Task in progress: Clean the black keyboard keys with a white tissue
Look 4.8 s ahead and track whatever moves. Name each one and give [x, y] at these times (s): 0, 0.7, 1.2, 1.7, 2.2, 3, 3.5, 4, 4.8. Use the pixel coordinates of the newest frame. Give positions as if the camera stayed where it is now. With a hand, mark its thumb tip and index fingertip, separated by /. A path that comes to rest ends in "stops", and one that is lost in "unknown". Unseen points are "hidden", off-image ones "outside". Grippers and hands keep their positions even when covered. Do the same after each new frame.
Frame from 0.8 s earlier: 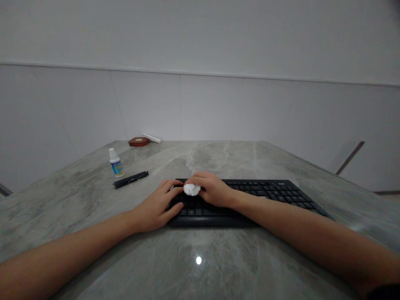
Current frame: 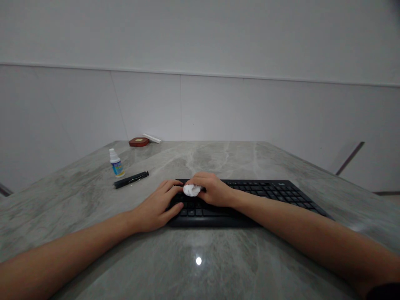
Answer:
crumpled white tissue: [192, 190] [194, 183] [194, 182] [191, 183] [193, 187] [192, 190] [191, 188] [192, 186] [199, 178]
right hand: [194, 190]/[185, 188] [198, 186]/[190, 185] [197, 187]/[194, 187] [193, 188]/[190, 187] [196, 192]/[192, 192] [197, 191]/[189, 192] [196, 189]/[189, 188] [197, 188]/[189, 187] [199, 184]/[196, 179]

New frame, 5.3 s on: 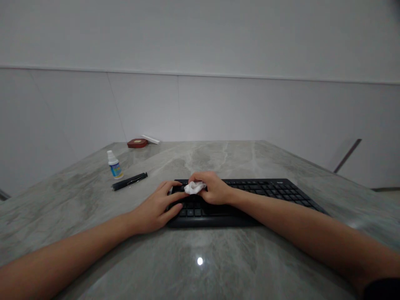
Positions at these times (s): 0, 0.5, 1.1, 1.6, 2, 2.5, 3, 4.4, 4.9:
right hand: [201, 191]/[191, 189] [200, 191]/[190, 188] [198, 190]/[192, 189] [198, 190]/[194, 189] [198, 185]/[198, 187] [199, 186]/[198, 189] [197, 187]/[195, 190] [202, 186]/[199, 187] [200, 189]/[196, 190]

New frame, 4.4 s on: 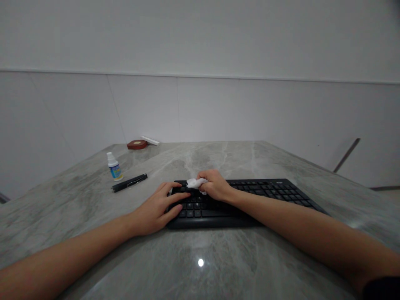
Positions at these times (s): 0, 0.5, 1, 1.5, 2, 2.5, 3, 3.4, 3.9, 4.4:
right hand: [202, 187]/[198, 187] [200, 190]/[196, 191] [201, 190]/[197, 191] [196, 193]/[191, 192] [197, 190]/[192, 189] stops

